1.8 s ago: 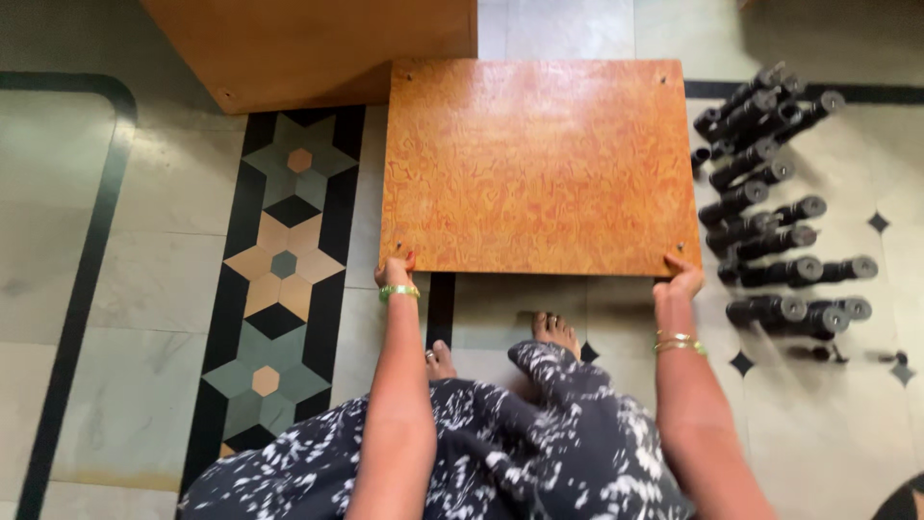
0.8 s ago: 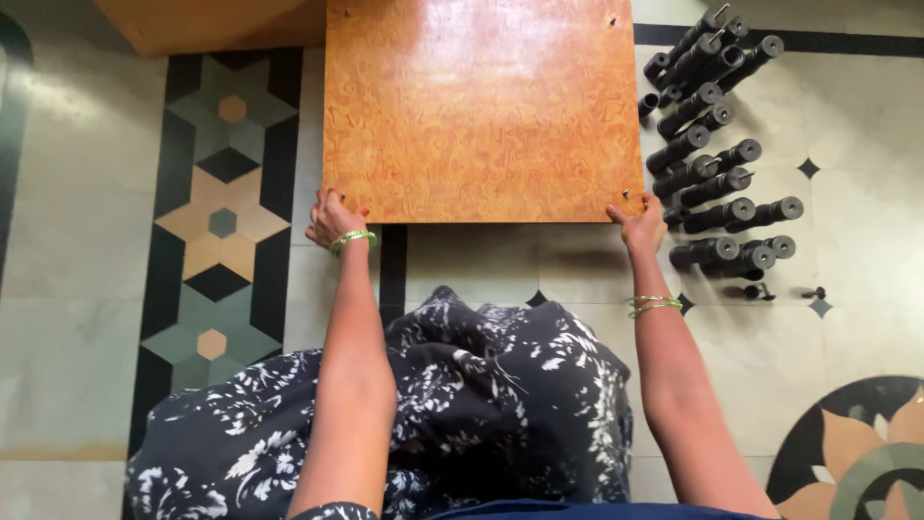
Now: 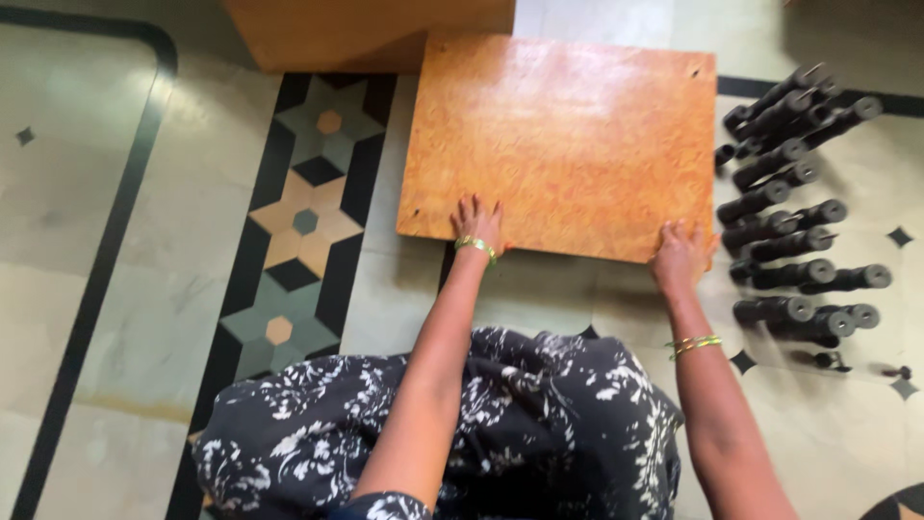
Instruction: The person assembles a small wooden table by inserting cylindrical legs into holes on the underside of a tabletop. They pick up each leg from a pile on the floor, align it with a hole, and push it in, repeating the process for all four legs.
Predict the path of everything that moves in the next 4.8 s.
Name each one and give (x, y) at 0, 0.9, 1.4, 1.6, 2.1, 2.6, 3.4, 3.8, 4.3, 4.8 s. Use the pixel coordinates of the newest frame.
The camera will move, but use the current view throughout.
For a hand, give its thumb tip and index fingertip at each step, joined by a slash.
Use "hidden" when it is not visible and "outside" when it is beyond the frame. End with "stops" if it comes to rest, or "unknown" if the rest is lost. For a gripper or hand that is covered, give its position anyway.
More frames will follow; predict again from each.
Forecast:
orange wooden tabletop: (560, 144) (552, 150) (573, 149) (574, 156) (575, 156) (549, 148) (560, 153) (569, 157) (572, 157) (570, 141)
left hand: (509, 247)/(498, 202) (489, 177)/(483, 140) (458, 100)/(431, 66) (468, 91)/(441, 44) (469, 104)/(441, 54) (457, 131)/(403, 98) (460, 132)/(409, 98) (466, 134)/(419, 99) (466, 146)/(423, 106) (456, 191)/(430, 149)
right hand: (658, 248)/(667, 219) (581, 203)/(599, 172) (542, 149)/(548, 90) (541, 150)/(546, 92) (540, 150)/(542, 100) (667, 147)/(719, 132) (673, 161)/(708, 146) (680, 164)/(716, 150) (675, 189)/(697, 173) (697, 243)/(717, 217)

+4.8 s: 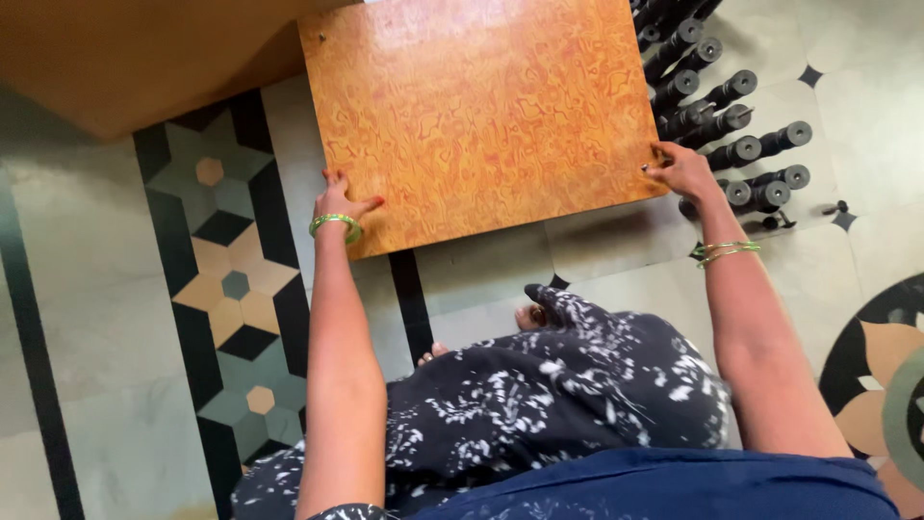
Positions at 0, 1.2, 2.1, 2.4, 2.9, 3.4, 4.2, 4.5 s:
orange wooden tabletop: (484, 108) (506, 123) (485, 107) (488, 105) (480, 101) (498, 117) (482, 121) (482, 121)
left hand: (382, 203)/(337, 166) (375, 239)/(369, 229) (406, 204)/(360, 138) (407, 204)/(364, 140) (447, 173)/(450, 143) (528, 222)/(510, 190) (561, 154)/(550, 106) (553, 150)/(538, 63)
right hand: (646, 174)/(658, 139) (642, 193)/(667, 154) (563, 164)/(587, 102) (562, 171)/(579, 104) (566, 177)/(576, 127) (706, 170)/(713, 135) (734, 81)/(740, 50) (661, 62)/(652, 54)

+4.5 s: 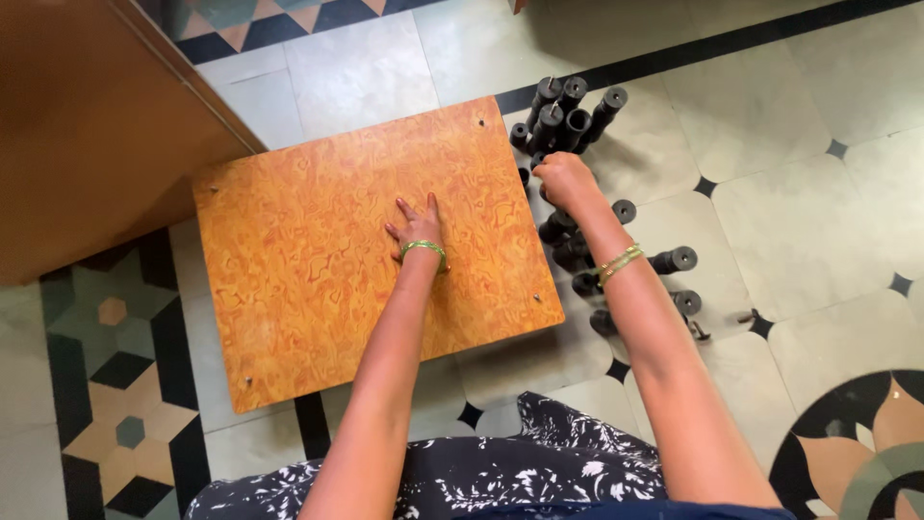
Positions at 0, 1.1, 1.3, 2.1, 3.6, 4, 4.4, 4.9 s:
black cylindrical table leg: (541, 170) (541, 170) (541, 170) (541, 170) (556, 168) (592, 182) (617, 221) (542, 180)
short black hollow tube piece: (524, 176) (527, 181) (527, 181) (601, 198) hidden hidden hidden hidden
left hand: (449, 268)/(429, 192) (428, 237)/(429, 186) (439, 261)/(427, 188) (441, 273)/(422, 193) (454, 275)/(431, 205) (477, 282)/(462, 248) (508, 301)/(496, 263) (486, 267)/(469, 241)
right hand: (543, 183)/(536, 176) (527, 171)/(532, 177) (531, 177)/(533, 171) (600, 210)/(608, 191) (573, 171)/(576, 153) (608, 187)/(620, 167) (629, 220)/(654, 199) (550, 185)/(565, 156)

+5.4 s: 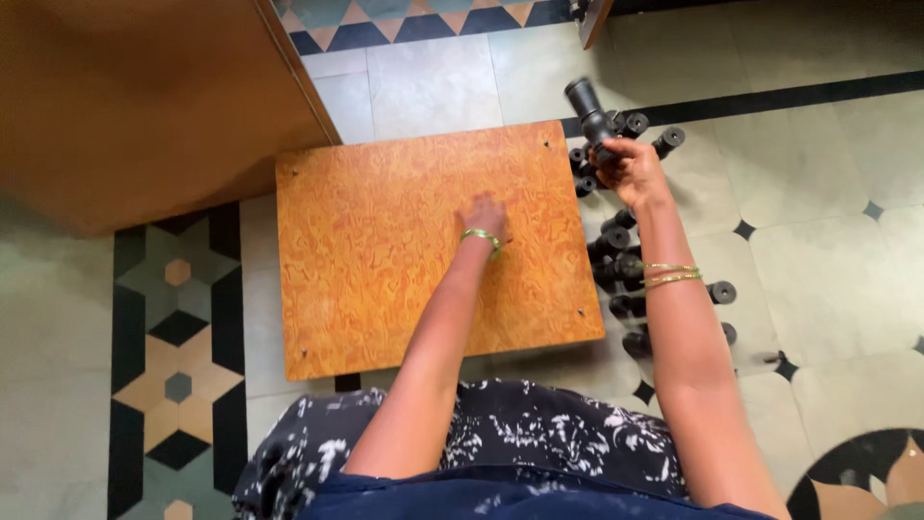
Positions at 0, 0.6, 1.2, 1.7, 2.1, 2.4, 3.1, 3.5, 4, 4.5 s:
black cylindrical table leg: (595, 124) (559, 127) stops
left hand: (511, 236)/(501, 201) (492, 249)/(468, 177) stops
right hand: (606, 142)/(598, 142) (545, 152)/(561, 125) (541, 152)/(560, 123) (550, 127)/(554, 94) (550, 136)/(565, 102) (554, 132)/(557, 97) (554, 124)/(563, 80) (553, 126)/(573, 92) (549, 125)/(574, 99) (550, 121)/(572, 108)

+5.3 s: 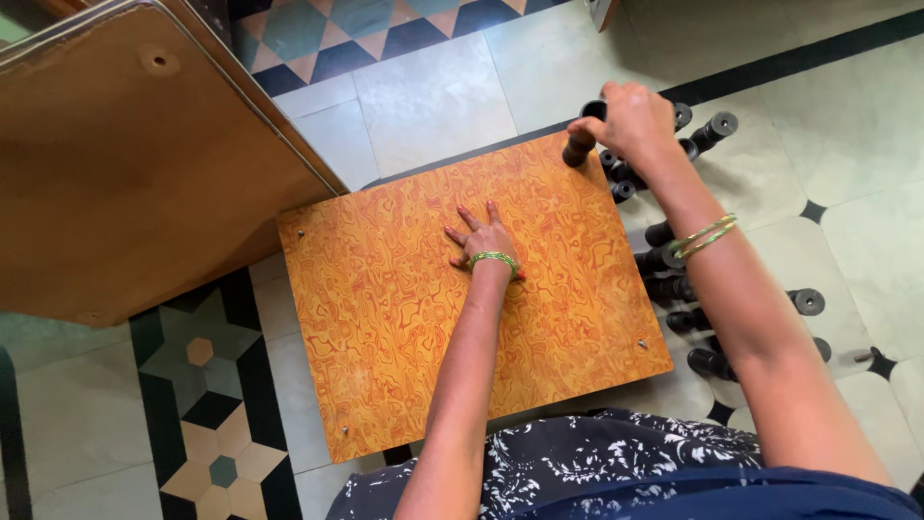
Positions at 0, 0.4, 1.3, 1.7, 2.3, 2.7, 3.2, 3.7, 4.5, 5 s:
small black threaded leg cap: (622, 191) (622, 191) (622, 191) (622, 191) (623, 202) (637, 139) (602, 104) stops
right hand: (580, 136)/(597, 97) (589, 132)/(585, 103) (596, 122)/(599, 105) (609, 135)/(623, 115) (628, 199)/(621, 191) (653, 150)/(641, 124) (593, 118)/(598, 90) (588, 126)/(594, 89) (617, 112)/(582, 91) (597, 121)/(600, 88)

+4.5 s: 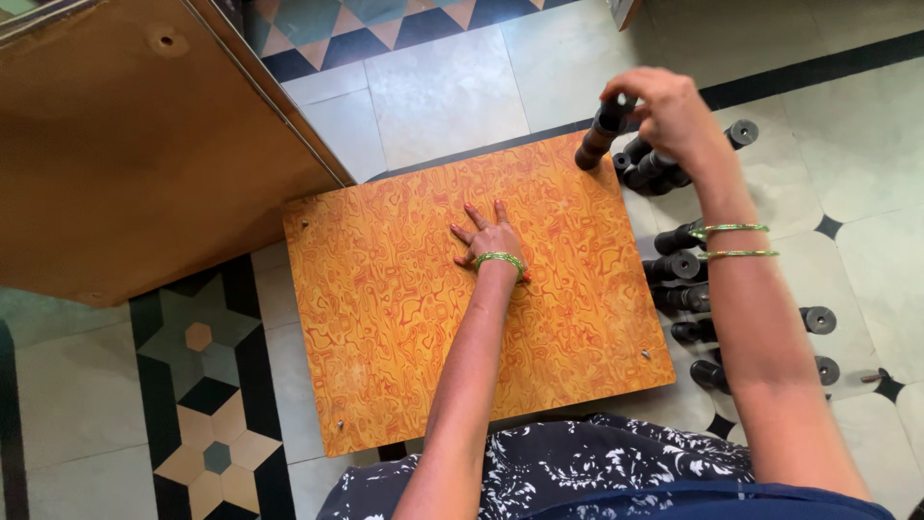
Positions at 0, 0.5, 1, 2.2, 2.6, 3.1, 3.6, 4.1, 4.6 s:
right hand: (638, 111)/(603, 88) (616, 120)/(621, 85) (613, 124)/(620, 93) (603, 111)/(629, 100) (602, 123)/(620, 86) (602, 128)/(612, 92) (611, 129)/(606, 101) (698, 98)/(717, 65) (688, 147)/(701, 126)

